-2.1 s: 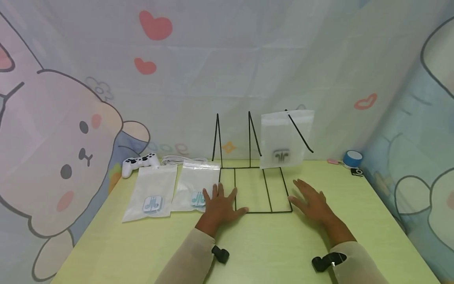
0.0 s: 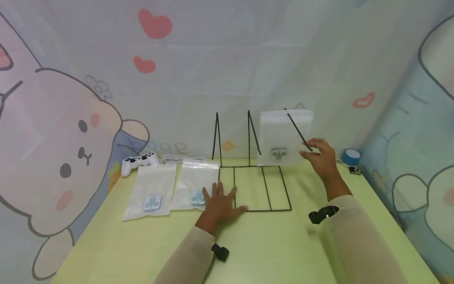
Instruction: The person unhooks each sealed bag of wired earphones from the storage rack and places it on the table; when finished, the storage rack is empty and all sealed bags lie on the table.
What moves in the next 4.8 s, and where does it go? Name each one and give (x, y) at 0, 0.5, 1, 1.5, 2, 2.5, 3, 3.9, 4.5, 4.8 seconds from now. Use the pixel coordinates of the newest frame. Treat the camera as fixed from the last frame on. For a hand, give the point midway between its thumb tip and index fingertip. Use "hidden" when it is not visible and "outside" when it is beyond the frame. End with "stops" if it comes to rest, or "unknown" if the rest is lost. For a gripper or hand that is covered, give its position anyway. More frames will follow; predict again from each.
sealed bag with black earphones: (284, 138) (285, 138) (285, 138) (286, 139) (287, 141) (288, 142) (289, 145) (302, 150) (307, 159) (308, 162)
right hand: (294, 147) (294, 148) (293, 150) (289, 150) (287, 149) (287, 148) (289, 150) (305, 152) (309, 160) (309, 164)

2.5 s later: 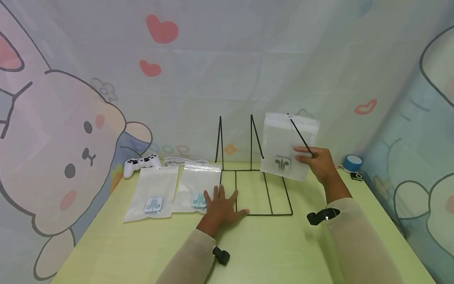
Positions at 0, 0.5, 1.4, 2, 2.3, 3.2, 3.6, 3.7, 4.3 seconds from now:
sealed bag with black earphones: (290, 147) (291, 150) (305, 155) (309, 164) (310, 167) (316, 177) (320, 181) (320, 181) (321, 184)
right hand: (289, 153) (291, 155) (307, 157) (311, 165) (311, 169) (319, 180) (320, 183) (321, 184) (324, 188)

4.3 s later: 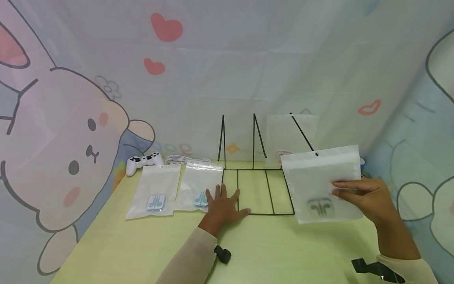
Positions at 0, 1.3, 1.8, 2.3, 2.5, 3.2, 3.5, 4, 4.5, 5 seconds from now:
sealed bag with black earphones: (324, 185) (323, 187) (334, 191) (337, 194) (336, 196) (331, 200) (329, 200) (325, 195) (319, 194) (316, 194)
right hand: (327, 189) (322, 185) (330, 185) (330, 188) (330, 190) (325, 192) (323, 192) (320, 186) (316, 185) (316, 186)

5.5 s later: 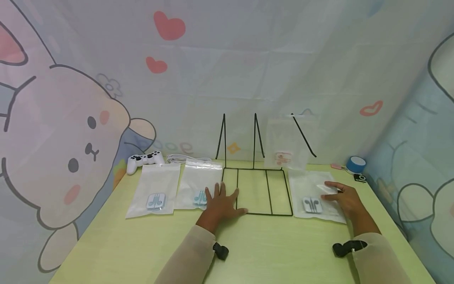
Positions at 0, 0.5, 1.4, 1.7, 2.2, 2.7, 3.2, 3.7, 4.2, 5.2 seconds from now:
sealed bag with pink earphones: (290, 142) (290, 142) (290, 142) (290, 142) (290, 142) (289, 142) (290, 142) (292, 146) (292, 152) (296, 163)
right hand: (316, 187) (319, 188) (309, 169) (305, 159) (299, 152) (294, 148) (291, 147) (293, 150) (296, 155) (299, 163)

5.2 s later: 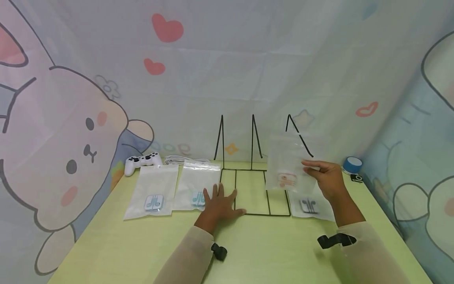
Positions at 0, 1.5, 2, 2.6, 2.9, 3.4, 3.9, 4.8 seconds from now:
sealed bag with pink earphones: (293, 163) (302, 175) (304, 179) (307, 185) (308, 186) (310, 187) (311, 189) (315, 187)
right hand: (296, 164) (304, 176) (306, 178) (309, 184) (311, 185) (313, 187) (313, 190) (314, 181)

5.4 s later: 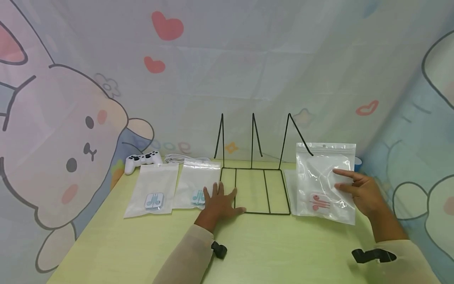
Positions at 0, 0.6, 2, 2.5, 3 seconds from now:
sealed bag with pink earphones: (326, 183) (344, 182) (355, 197) (356, 201) (354, 206)
right hand: (325, 176) (341, 175) (350, 187) (356, 190) (359, 189)

